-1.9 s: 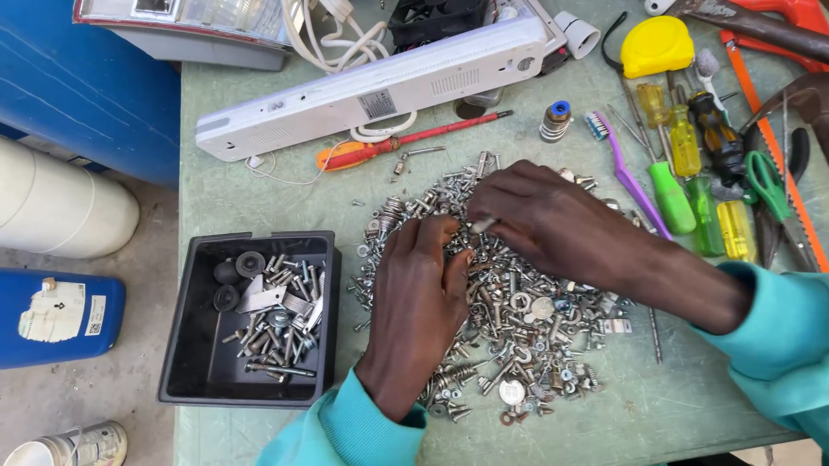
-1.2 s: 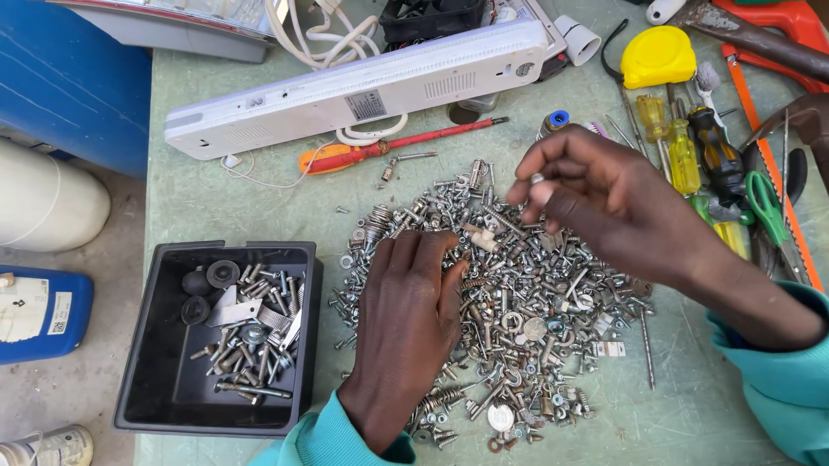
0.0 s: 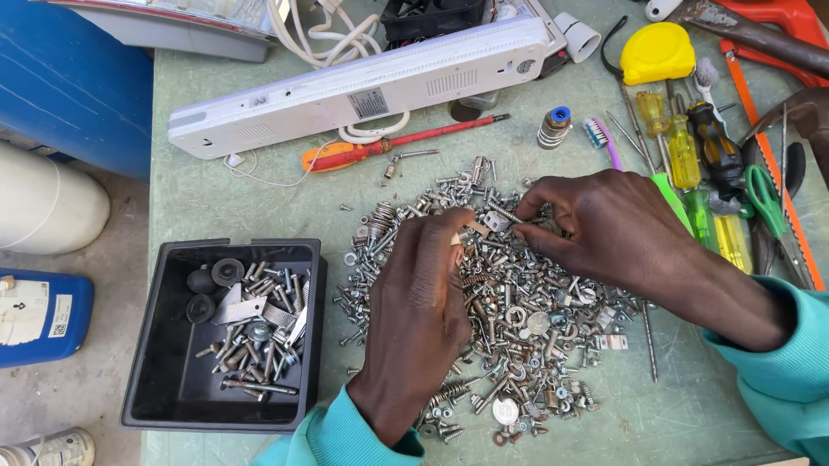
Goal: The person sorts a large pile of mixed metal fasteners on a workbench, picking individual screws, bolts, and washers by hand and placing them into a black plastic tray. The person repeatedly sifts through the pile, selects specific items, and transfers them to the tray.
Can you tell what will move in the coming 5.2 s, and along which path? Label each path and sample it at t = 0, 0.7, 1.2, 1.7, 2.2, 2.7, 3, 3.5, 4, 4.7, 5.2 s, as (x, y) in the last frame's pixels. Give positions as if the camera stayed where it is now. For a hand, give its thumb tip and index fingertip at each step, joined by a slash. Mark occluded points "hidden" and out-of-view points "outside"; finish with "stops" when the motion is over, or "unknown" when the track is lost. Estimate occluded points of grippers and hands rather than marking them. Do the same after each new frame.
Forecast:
three short steel bolts: (508, 215) (492, 256) (468, 235) (468, 242) (490, 258) (486, 260) (464, 250) (482, 265) (471, 262) hidden hidden
left hand: (449, 259)/(469, 215) (492, 266)/(491, 244) (473, 249)/(490, 229) (481, 249)/(490, 248) (509, 273)/(498, 258) (500, 270)/(500, 256) (466, 273)/(462, 234) (494, 277)/(480, 252) (485, 272)/(468, 248) (484, 274)/(475, 241) (491, 282)/(478, 263)
right hand: (524, 237)/(526, 217) (521, 230)/(499, 247) (551, 203)/(526, 190) (544, 208)/(530, 208) (513, 265)/(511, 247) (505, 270)/(499, 255) (517, 227)/(514, 214) (563, 174)/(568, 167) (603, 162)/(601, 152) (598, 228)/(593, 229) (587, 225)/(576, 218)

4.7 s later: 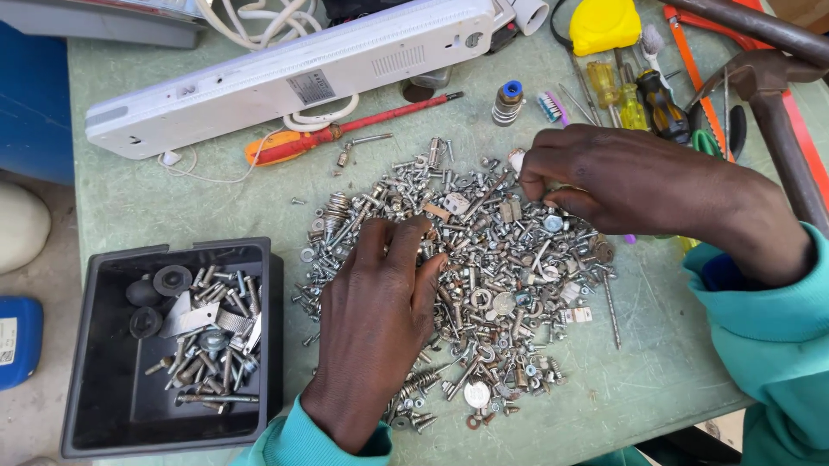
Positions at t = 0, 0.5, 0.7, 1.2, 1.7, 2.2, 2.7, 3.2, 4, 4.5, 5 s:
three short steel bolts: hidden hidden hidden hidden hidden hidden (461, 268) (399, 228) (438, 242) stops
left hand: (441, 261)/(429, 227) (449, 268)/(434, 249) (447, 266)/(434, 246) (436, 266)/(430, 240) (442, 250)/(433, 222) (456, 252)/(440, 214) (468, 269)/(458, 253) (405, 229)/(388, 219) (449, 254)/(429, 235) (444, 251)/(444, 230) (449, 258)/(436, 243)
right hand: (553, 203)/(548, 204) (544, 201)/(533, 194) (551, 198)/(537, 188) (549, 209)/(528, 195) (510, 185)/(491, 146) (507, 199)/(516, 155) (486, 272)/(478, 230) (458, 336)/(443, 324) (470, 260)/(466, 240) (468, 256)/(464, 239) (463, 256)/(470, 237)

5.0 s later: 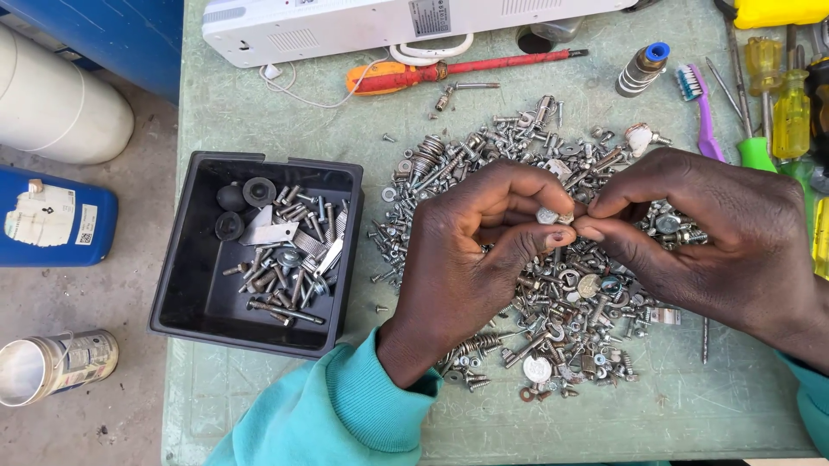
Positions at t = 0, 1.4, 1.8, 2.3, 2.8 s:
three short steel bolts: (554, 216) hidden (556, 211) (510, 222) (519, 257)
left hand: (571, 230)/(561, 210) (512, 182)/(532, 163) (558, 214)/(581, 203) (503, 214)/(525, 211) (519, 235)/(551, 247)
right hand: (579, 232)/(594, 213) (579, 256)/(560, 219) (586, 248)/(576, 221) (646, 206)/(640, 181) (527, 42)/outside

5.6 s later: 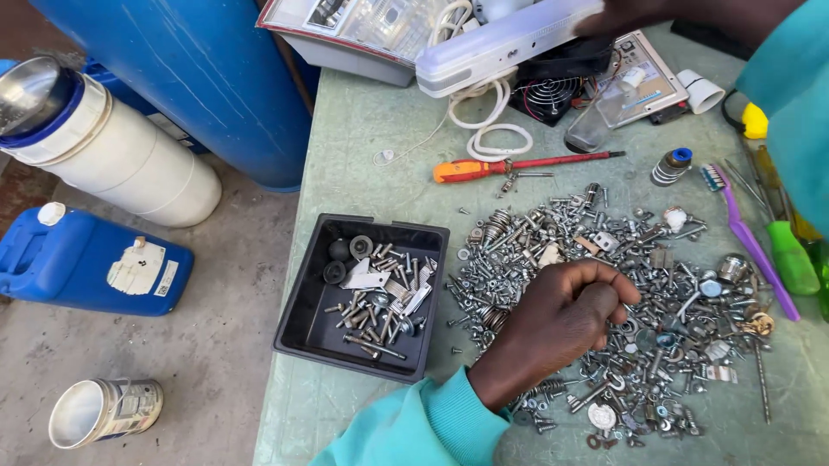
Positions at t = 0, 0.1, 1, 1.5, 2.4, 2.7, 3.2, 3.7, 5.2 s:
black plastic tray: (365, 295) (365, 295) (407, 197) stops
long white LED lamp: hidden (493, 49) (452, 77) stops
left hand: (609, 299)/(635, 306) (606, 294)/(629, 304) (627, 311)/(652, 320) (567, 330)/(597, 308) (323, 379)/(345, 323) (327, 378)/(346, 324) (473, 373)/(492, 355) (449, 350)/(469, 340) (531, 292)/(521, 279)

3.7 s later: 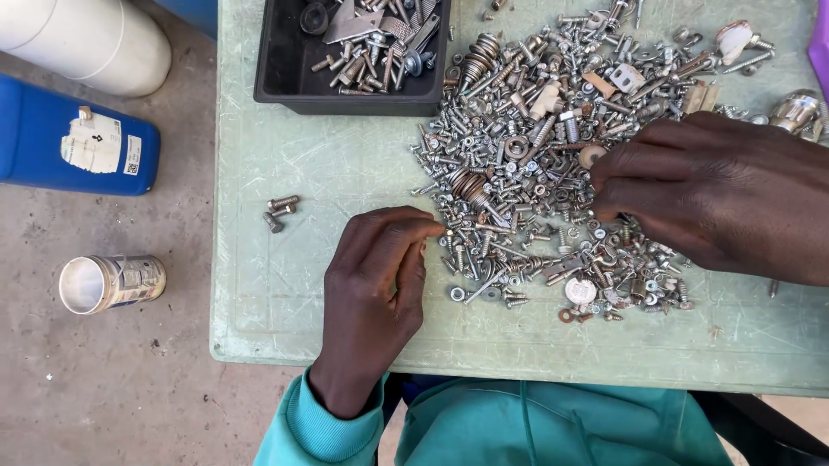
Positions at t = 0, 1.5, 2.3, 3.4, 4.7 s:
handful of steel hex bolts: hidden hidden (563, 105) (606, 137) (786, 96)
left hand: (414, 240)/(440, 228) (526, 164)/(515, 146) (536, 129)/(532, 127) (590, 163)/(574, 152) (758, 73)/(751, 54)
right hand: (632, 208)/(604, 215) (665, 172)/(636, 182) (674, 160)/(637, 156) (679, 157)/(667, 87) (810, 33)/(723, 122)

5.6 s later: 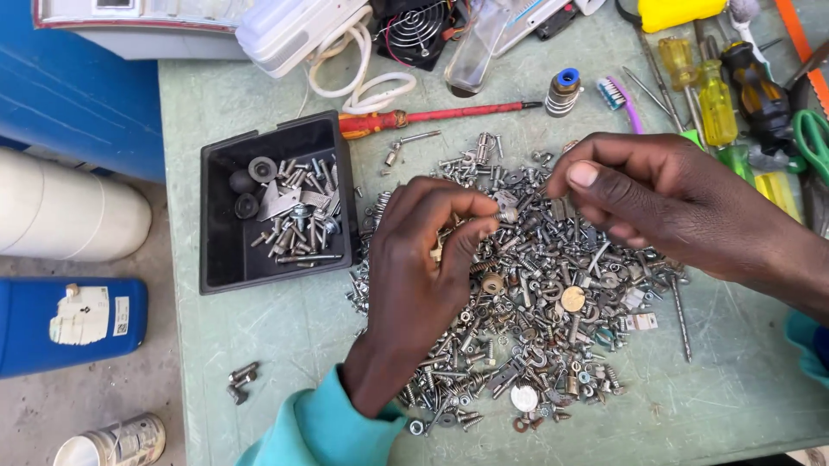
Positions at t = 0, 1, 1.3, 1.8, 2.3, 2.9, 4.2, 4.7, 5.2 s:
handful of steel hex bolts: hidden hidden (616, 215) (624, 209) (555, 221) (272, 304) (178, 242) (205, 236) (207, 229)
left hand: (490, 216)/(488, 210) (540, 240)/(513, 226) (533, 223)/(518, 213) (518, 214)/(496, 199) (453, 206)/(545, 211) (247, 283)/(276, 243) (146, 207)/(188, 188) (79, 212)/(212, 177) (84, 208)/(215, 179)
right hand: (572, 174)/(550, 207) (574, 163)/(569, 195) (574, 176)/(557, 204) (580, 161)/(567, 200) (621, 238)/(489, 191) (615, 153)/(545, 154) unknown

